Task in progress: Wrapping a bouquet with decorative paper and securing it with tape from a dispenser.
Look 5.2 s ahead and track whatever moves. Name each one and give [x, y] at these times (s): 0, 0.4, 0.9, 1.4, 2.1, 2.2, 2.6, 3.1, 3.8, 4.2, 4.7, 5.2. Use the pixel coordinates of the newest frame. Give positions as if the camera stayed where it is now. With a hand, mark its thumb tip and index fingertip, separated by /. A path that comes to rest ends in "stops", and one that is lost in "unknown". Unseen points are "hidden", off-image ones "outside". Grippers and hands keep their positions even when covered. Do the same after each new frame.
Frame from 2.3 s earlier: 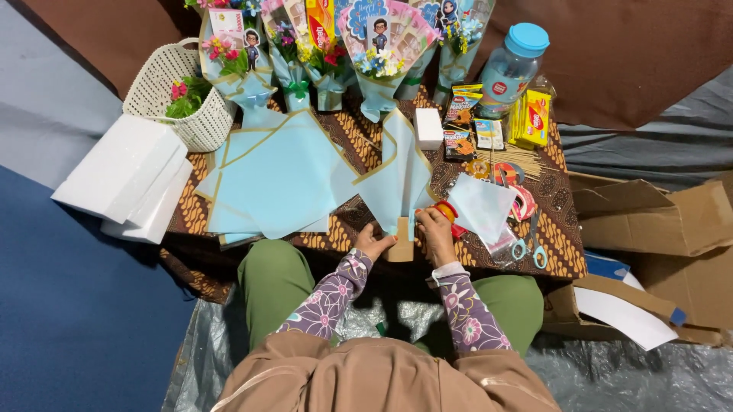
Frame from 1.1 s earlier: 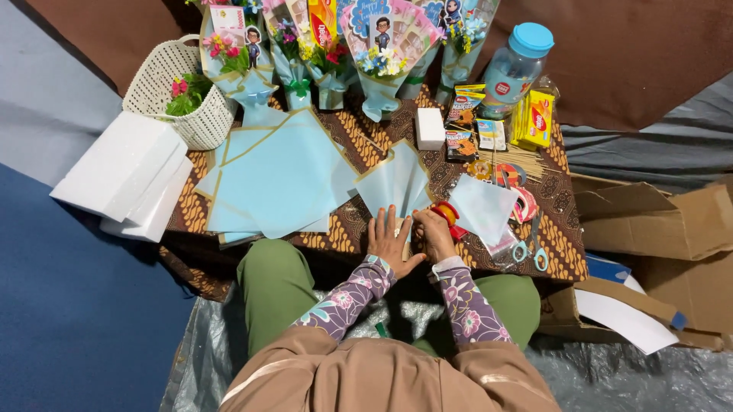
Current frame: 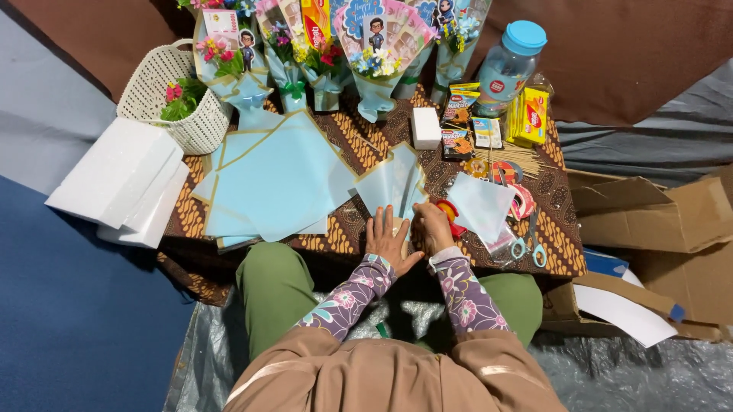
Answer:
red tape dispenser: [449, 215] [449, 215] [449, 215] [449, 215] [443, 223] [443, 225] [430, 239] [414, 246] [442, 237] [440, 241] [439, 252] [437, 246]
left hand: [422, 256]/[406, 221] [421, 256]/[407, 221] [423, 255]/[406, 221] [422, 256]/[406, 221] [425, 262]/[406, 222] [428, 264]/[406, 222] [426, 271]/[406, 221] [416, 265]/[407, 221] [417, 269]/[407, 222] [417, 256]/[410, 221] [428, 263]/[434, 241] [420, 256]/[425, 235]
right hand: [414, 208]/[418, 209] [407, 203]/[411, 206] [438, 191]/[433, 197] [492, 239]/[491, 242] [449, 240]/[453, 232] [451, 242]/[454, 233] [443, 255]/[440, 242] [433, 254]/[424, 245] [455, 249]/[452, 240] [453, 253]/[450, 245] [450, 254]/[448, 258] [464, 256]/[463, 262]

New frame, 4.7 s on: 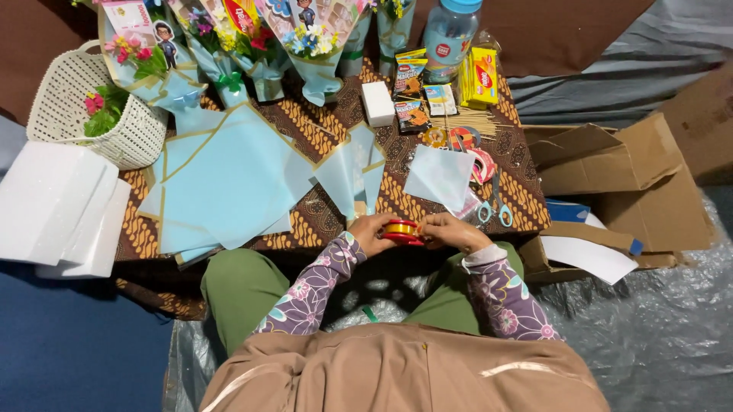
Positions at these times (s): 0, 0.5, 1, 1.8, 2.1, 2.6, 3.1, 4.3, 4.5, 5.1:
red tape dispenser: [402, 232] [398, 228] [399, 230] [432, 210] [434, 208] [420, 219] stops
left hand: [399, 243]/[401, 219] [389, 237]/[391, 215] [394, 240]/[393, 216] [426, 220]/[422, 205] [430, 231]/[418, 193] [382, 229]/[364, 201] [383, 230]/[374, 207] stops
right hand: [418, 230]/[417, 234] [431, 230]/[432, 236] [428, 238]/[427, 238] [467, 205]/[485, 181] [467, 209]/[480, 185] [415, 192]/[423, 164] [394, 203]/[396, 189] [380, 190]/[398, 179] [388, 186]/[408, 173] [378, 206]/[382, 210]

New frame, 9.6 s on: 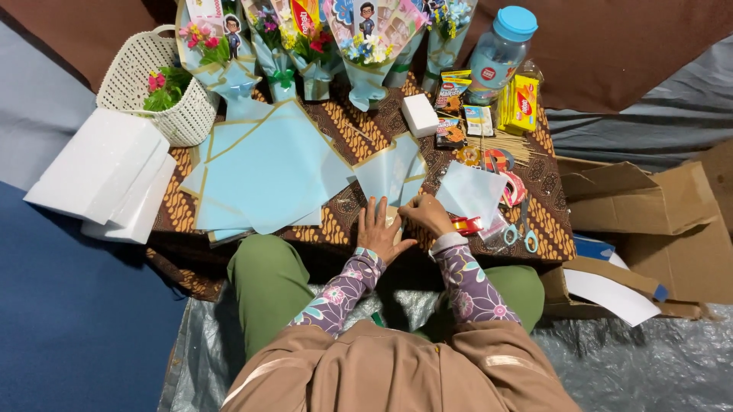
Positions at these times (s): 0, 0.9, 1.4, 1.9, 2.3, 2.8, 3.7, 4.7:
right hand: [398, 210]/[408, 218] [401, 210]/[408, 220] [408, 213]/[408, 219] [415, 212]/[415, 212] [404, 197]/[417, 209] [416, 202]/[419, 215] [416, 221]/[419, 229] [407, 222]/[412, 227]

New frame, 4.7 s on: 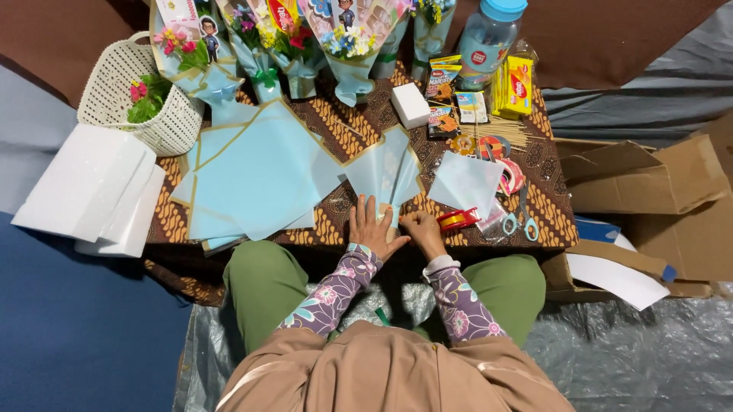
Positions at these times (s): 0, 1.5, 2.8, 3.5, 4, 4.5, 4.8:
pleated light blue paper wrap on cardboard stem: [386, 176] [367, 186] stops
left hand: [408, 240]/[388, 210] [371, 236]/[365, 225] [387, 207]/[381, 200] [389, 205]/[385, 192] [369, 184]/[366, 189] [338, 203]/[339, 194] [373, 224]/[353, 209]
right hand: [402, 218]/[407, 223] [396, 227]/[396, 207] [385, 224]/[393, 213] [388, 224]/[385, 215] stops

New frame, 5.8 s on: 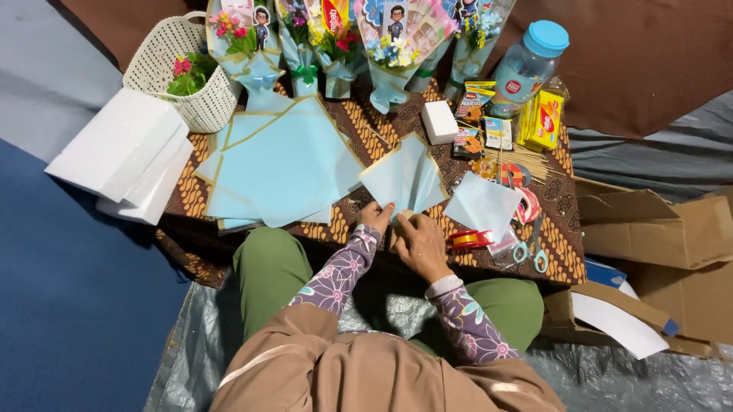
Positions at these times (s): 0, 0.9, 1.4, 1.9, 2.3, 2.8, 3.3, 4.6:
left hand: [392, 205]/[388, 213] [394, 200]/[392, 211] [397, 203]/[393, 209] [395, 202]/[390, 209] [378, 187]/[374, 188] [383, 169]/[375, 160] [380, 172]/[371, 160] [398, 217]/[390, 218]
right hand: [399, 238]/[398, 220] [401, 226]/[402, 207] [400, 230]/[401, 214] [396, 232]/[398, 219] [396, 232]/[398, 220] [396, 232]/[397, 220] [395, 232]/[396, 221] [413, 202]/[418, 194]

